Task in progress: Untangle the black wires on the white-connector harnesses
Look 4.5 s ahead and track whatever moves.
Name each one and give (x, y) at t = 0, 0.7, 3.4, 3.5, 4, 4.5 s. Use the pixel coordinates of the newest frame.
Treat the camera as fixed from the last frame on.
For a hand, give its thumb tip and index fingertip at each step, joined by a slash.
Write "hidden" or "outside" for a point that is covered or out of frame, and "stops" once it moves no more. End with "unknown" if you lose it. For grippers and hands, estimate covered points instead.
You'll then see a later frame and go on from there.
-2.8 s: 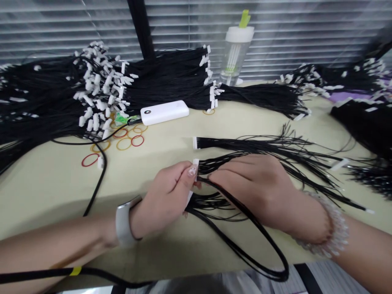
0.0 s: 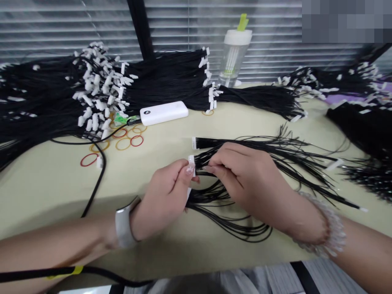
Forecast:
left hand: (192, 167)/(195, 182) (193, 166)/(195, 183) (140, 66)/(137, 59) (144, 70)/(142, 63) (140, 50)/(136, 42) (202, 116)/(188, 118)
right hand: (214, 165)/(213, 173) (213, 171)/(210, 175) (234, 24)/(230, 28) (240, 31)/(235, 34) outside/(366, 132) (274, 158)/(261, 142)

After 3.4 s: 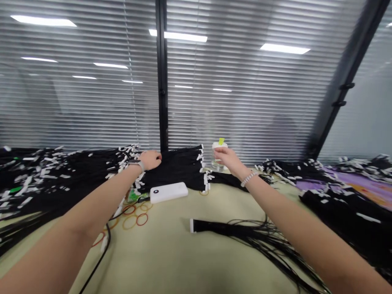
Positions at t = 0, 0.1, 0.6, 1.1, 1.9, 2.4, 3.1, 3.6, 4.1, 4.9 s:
black wire harness with white connectors: (251, 234) (251, 234) (251, 234) (251, 234) (230, 212) (208, 192) outside (252, 291) (249, 287) (253, 288)
left hand: (160, 161)/(159, 156) (162, 163)/(161, 158) (162, 154)/(161, 149) (198, 201)/(188, 201) (198, 181)/(193, 180) (194, 117)/(186, 118) (227, 261)/(218, 247) (206, 239)/(199, 249) (203, 239)/(200, 254) (205, 240)/(200, 256)
right hand: (214, 152)/(213, 151) (217, 157)/(215, 155) (313, 237)/(301, 227) (253, 246)/(242, 229) (237, 229)/(234, 217) (252, 202)/(243, 187) outside (210, 241)/(213, 255) (211, 242)/(218, 257) (217, 248)/(218, 254)

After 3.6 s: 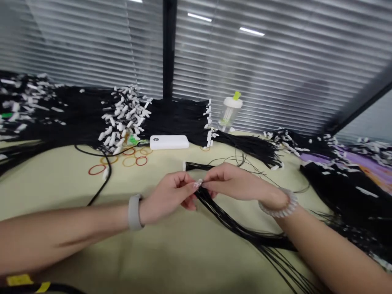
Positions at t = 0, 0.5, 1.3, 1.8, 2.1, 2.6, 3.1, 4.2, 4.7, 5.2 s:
black wire harness with white connectors: (239, 227) (236, 224) (238, 225) (230, 190) (231, 186) (231, 180) (240, 177) (236, 176) (243, 177) (254, 195)
left hand: (203, 184)/(194, 191) (199, 184)/(194, 195) (201, 185)/(194, 196) (189, 168)/(185, 180) (187, 166)/(184, 175) (184, 165)/(182, 171) (195, 178)/(191, 176) (190, 162)/(186, 167) (184, 164)/(181, 160) (195, 165)/(179, 176)
right hand: (206, 187)/(207, 197) (207, 188)/(212, 199) (211, 193)/(212, 197) (234, 171)/(235, 174) (253, 172)/(255, 175) (280, 155)/(279, 154) (308, 120)/(294, 106) (291, 129)/(266, 122) unknown

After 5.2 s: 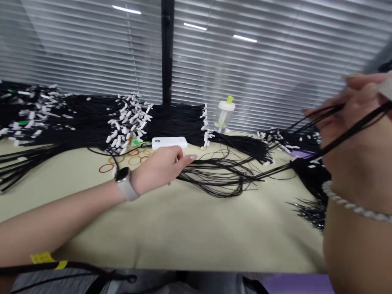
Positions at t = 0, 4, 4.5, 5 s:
black wire harness with white connectors: (239, 176) (205, 196) (205, 201) (203, 204)
left hand: (193, 156)/(180, 166) (179, 155)/(176, 172) (183, 163)/(179, 179) (184, 165)/(181, 181)
right hand: (358, 94)/(343, 86) (218, 173)/(220, 177) unknown

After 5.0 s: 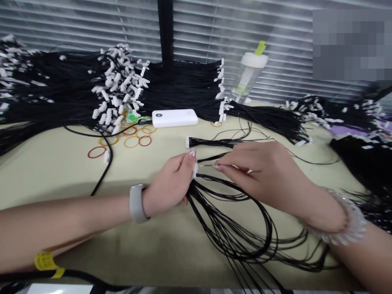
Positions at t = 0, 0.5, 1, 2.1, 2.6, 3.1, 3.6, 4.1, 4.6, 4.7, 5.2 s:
black wire harness with white connectors: (230, 214) (228, 214) (228, 221) (234, 200) (232, 211) (231, 211) (232, 213) (233, 214) (233, 207) (227, 204) (227, 206)
left hand: (197, 153)/(194, 176) (198, 154)/(194, 177) (202, 156)/(196, 178) (190, 147)/(193, 163) (193, 151)/(195, 167) (195, 151)/(196, 166) (196, 152)/(197, 168) (197, 153)/(198, 169) (197, 153)/(198, 169) (197, 154)/(198, 171) (197, 154)/(198, 173)
right hand: (223, 167)/(221, 172) (221, 168)/(216, 170) (218, 172)/(215, 176) (243, 165)/(254, 143) (216, 186)/(222, 200) (225, 189)/(234, 201) (209, 187)/(217, 201) unknown

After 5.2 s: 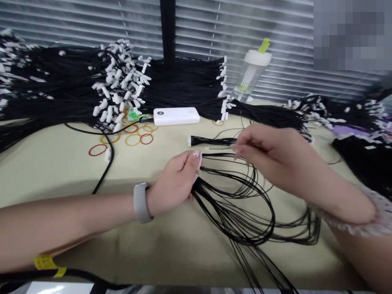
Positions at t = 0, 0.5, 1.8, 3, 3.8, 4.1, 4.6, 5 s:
black wire harness with white connectors: (233, 206) (232, 207) (234, 215) (235, 207) (233, 201) (233, 204) (232, 207) (232, 208)
left hand: (201, 153)/(202, 172) (200, 151)/(202, 170) (208, 158)/(203, 179) (198, 151)/(197, 166) (199, 151)/(201, 168) (201, 151)/(201, 168) stops
right hand: (240, 146)/(240, 149) (231, 155)/(233, 161) (219, 166)/(222, 170) (215, 180)/(219, 192) (350, 71)/(346, 37) (230, 157)/(226, 158) (228, 162)/(229, 166) (228, 164)/(228, 168)

